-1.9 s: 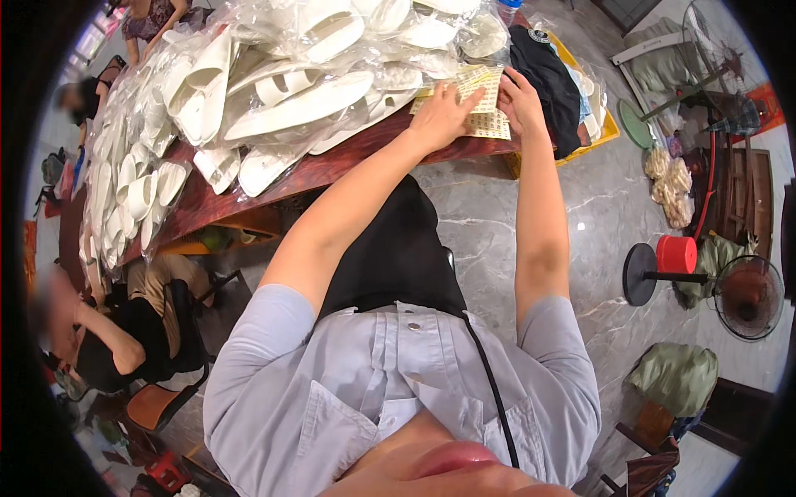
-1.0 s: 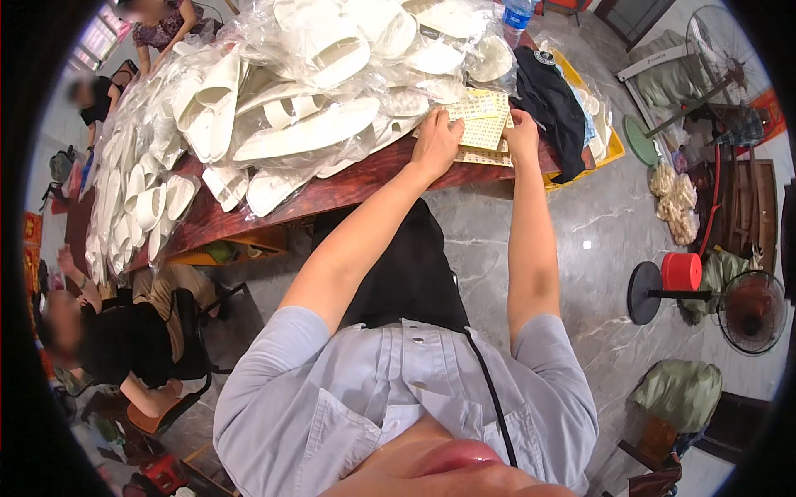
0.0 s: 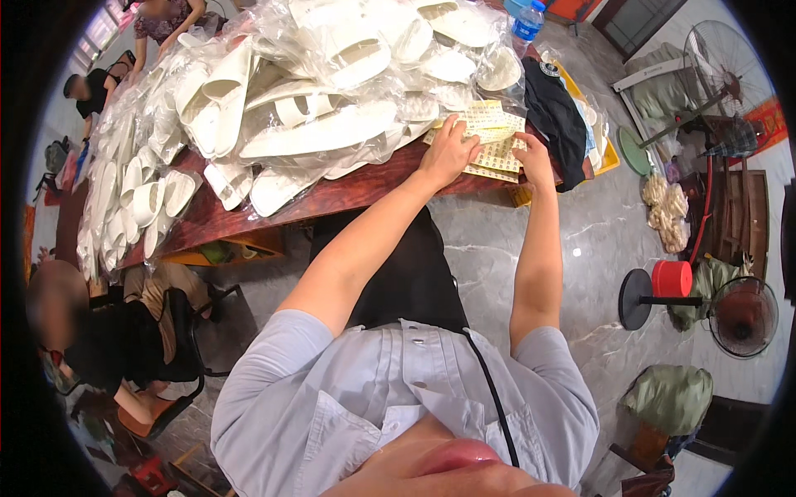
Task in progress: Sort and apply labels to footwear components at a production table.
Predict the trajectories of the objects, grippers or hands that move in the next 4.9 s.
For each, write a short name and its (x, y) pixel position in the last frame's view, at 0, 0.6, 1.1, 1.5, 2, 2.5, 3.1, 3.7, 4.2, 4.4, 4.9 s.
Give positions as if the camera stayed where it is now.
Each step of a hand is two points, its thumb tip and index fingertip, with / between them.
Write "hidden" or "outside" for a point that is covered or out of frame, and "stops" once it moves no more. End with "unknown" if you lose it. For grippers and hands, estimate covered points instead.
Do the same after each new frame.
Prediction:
pack of label sheets in clear sleeve: (498, 157) (509, 149) (543, 141) (565, 143) (447, 185) (400, 230) (370, 255) (335, 270) (306, 294) (308, 269) (300, 266)
left hand: (478, 151)/(479, 140) (478, 150)/(479, 136) (478, 167)/(482, 146) (490, 166)/(480, 151) (441, 115)/(472, 118) (449, 149)/(452, 128) (438, 161)/(444, 146) (416, 169)/(422, 149) (391, 180)/(398, 161) (302, 196)/(311, 175) (172, 220)/(162, 204)
right hand: (512, 153)/(512, 138) (528, 156)/(527, 141) (557, 149)/(562, 137) (593, 162)/(605, 149) (512, 147)/(513, 120) (487, 169)/(490, 133) (487, 159)/(501, 128) (477, 163)/(485, 140) (441, 172)/(447, 143) (435, 164)/(434, 147) (429, 163)/(429, 147)

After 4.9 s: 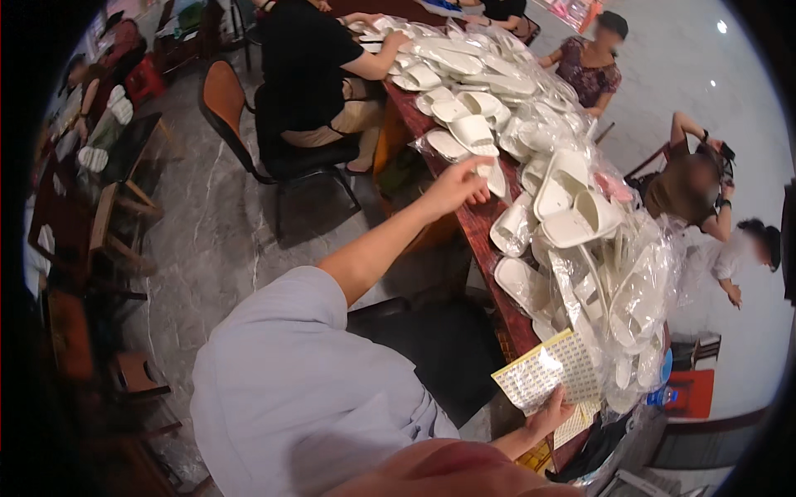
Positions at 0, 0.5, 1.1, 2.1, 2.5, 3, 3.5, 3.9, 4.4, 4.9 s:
pack of label sheets in clear sleeve: (547, 373) (536, 373) (525, 355) (518, 133) (519, 135) (493, 134) (431, 178) (392, 174) (392, 185) (407, 190)
bundle of white plastic tag fasteners with black tie: hidden hidden hidden (642, 325) (642, 317) (677, 325) (687, 157) (541, 141) (529, 130) (487, 40)
left hand: (484, 182)/(492, 164) (530, 357)/(542, 346) (525, 336)/(529, 330) (523, 135)/(512, 134) (527, 133)/(511, 127) (494, 137)/(480, 135) (420, 172)/(421, 166) (378, 173)/(380, 166) (378, 180)/(379, 174) (392, 182)/(392, 174)
right hand: (560, 389)/(568, 382) (547, 391)/(557, 383) (539, 370)/(548, 359) (658, 329)/(662, 326) (639, 331)/(645, 331) (694, 296)/(697, 296) (721, 127)/(722, 115) (569, 85)/(565, 84) (549, 101)/(550, 104) (483, 88)/(514, 66)

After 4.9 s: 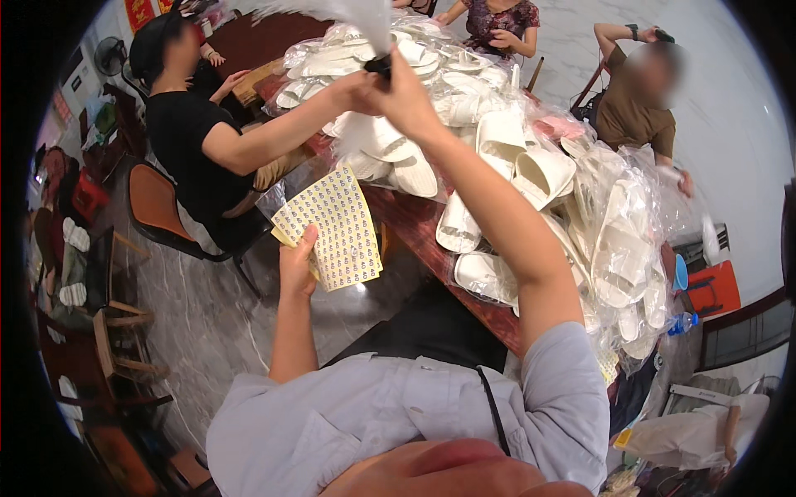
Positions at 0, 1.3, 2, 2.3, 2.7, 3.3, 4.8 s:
pack of label sheets in clear sleeve: (333, 229) (612, 252) (680, 199) (678, 202) (674, 213) hidden hidden
bundle of white plastic tag fasteners with black tie: (371, 31) (257, 69) (257, 69) (257, 69) (257, 69) hidden hidden
left hand: (314, 229)/(315, 218) (502, 244)/(511, 231) (481, 223)/(485, 209) (488, 223)/(491, 208) (489, 228)/(492, 213) (491, 226)/(494, 212) (581, 354)/(595, 352)
right hand: (363, 94)/(390, 53) (626, 287)/(649, 261) (681, 220)/(692, 218) (678, 225)/(689, 222) (674, 232)/(684, 230) (689, 236)/(696, 230) (602, 394)/(609, 388)

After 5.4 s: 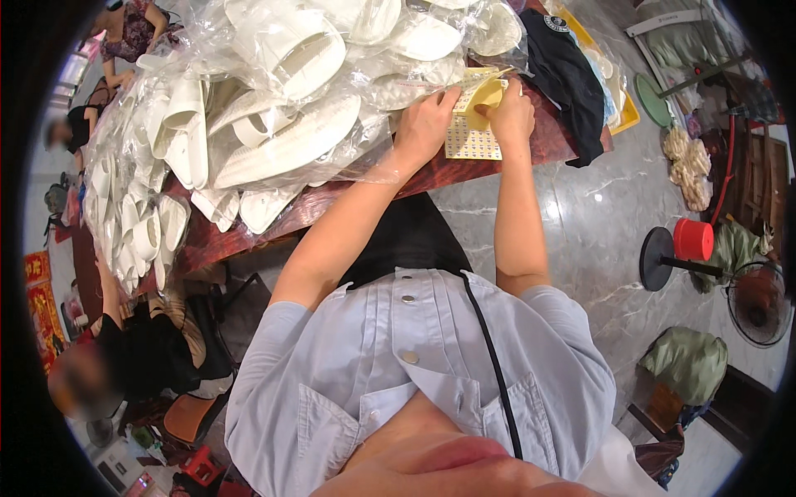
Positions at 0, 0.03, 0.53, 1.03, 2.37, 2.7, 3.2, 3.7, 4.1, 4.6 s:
bunch of partly used yellow label sheets: (485, 96) (485, 96) (562, 98) (478, 109) (478, 114) (466, 145) (450, 139) (442, 156) (429, 158) (434, 153)
left hand: (445, 113)/(456, 91) (446, 113)/(457, 91) (464, 141)/(480, 108) (462, 97)/(473, 101) (457, 109)/(456, 125) (452, 126)/(451, 116) (430, 101)/(422, 75) (442, 127)/(440, 131) (429, 125)/(425, 130) (433, 124)/(429, 126)
right hand: (484, 108)/(514, 87) (486, 108)/(512, 88) (567, 112)/(572, 113) (500, 139)/(499, 130) (528, 106)/(518, 97) (495, 114)/(485, 104) (491, 124)/(498, 114) (465, 132)/(476, 120) (473, 129)/(464, 122) (466, 142)/(473, 113)

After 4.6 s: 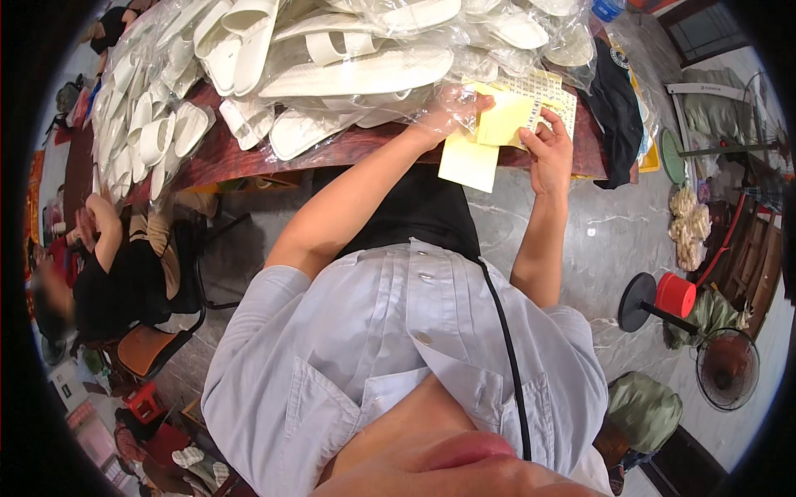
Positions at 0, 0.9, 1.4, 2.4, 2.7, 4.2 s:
bunch of partly used yellow label sheets: (485, 134) (494, 130) (480, 140) (479, 145) (466, 145) (480, 161)
full yellow-edged label sheet: (560, 109) (560, 109) (560, 109) (560, 109) (560, 109) (539, 131)
left hand: (497, 106)/(486, 108) (493, 136)/(499, 102) (495, 111)/(491, 108) (498, 113)/(476, 121) (473, 110)/(472, 112) (471, 128)/(492, 121)
right hand: (519, 134)/(530, 111) (511, 148)/(516, 123) (495, 168)/(496, 127) (494, 149)/(504, 139) (508, 148)/(486, 134) (558, 110)/(574, 102)

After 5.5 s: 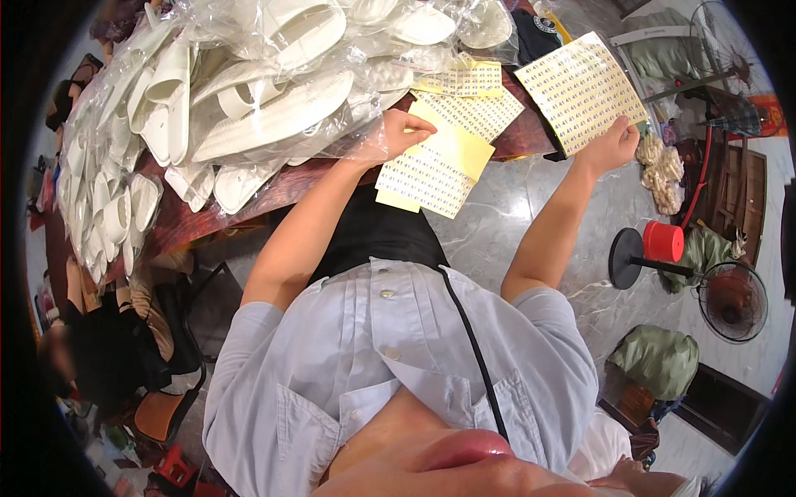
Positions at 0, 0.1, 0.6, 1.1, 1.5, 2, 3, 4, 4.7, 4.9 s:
bunch of partly used yellow label sheets: (435, 164) (433, 164) (396, 204) (377, 207) (376, 206) (376, 205) (376, 206) (293, 217) (188, 228) (196, 214)
full yellow-edged label sheet: (581, 93) (572, 95) (425, 145) (413, 156) (417, 156) (412, 157) (405, 155) (257, 141) (151, 152) (154, 134)
full yellow-edged label sheet: (488, 112) (488, 112) (488, 112) (488, 112) (488, 112) (488, 112) (480, 110) outside outside outside
left hand: (426, 136)/(433, 131) (430, 135)/(434, 133) (400, 151)/(397, 146) (389, 154)/(384, 149) (392, 153)/(390, 146) (390, 153)/(388, 140) (389, 152)/(390, 142) (242, 126)/(254, 105) (140, 179)/(143, 169) (138, 168)/(142, 154)
right hand: (623, 120)/(619, 115) (612, 121)/(609, 116) (471, 153)/(491, 138) (454, 136)/(458, 130) (456, 132)/(467, 125) (452, 126)/(467, 129) (453, 123)/(463, 113) outside outside outside

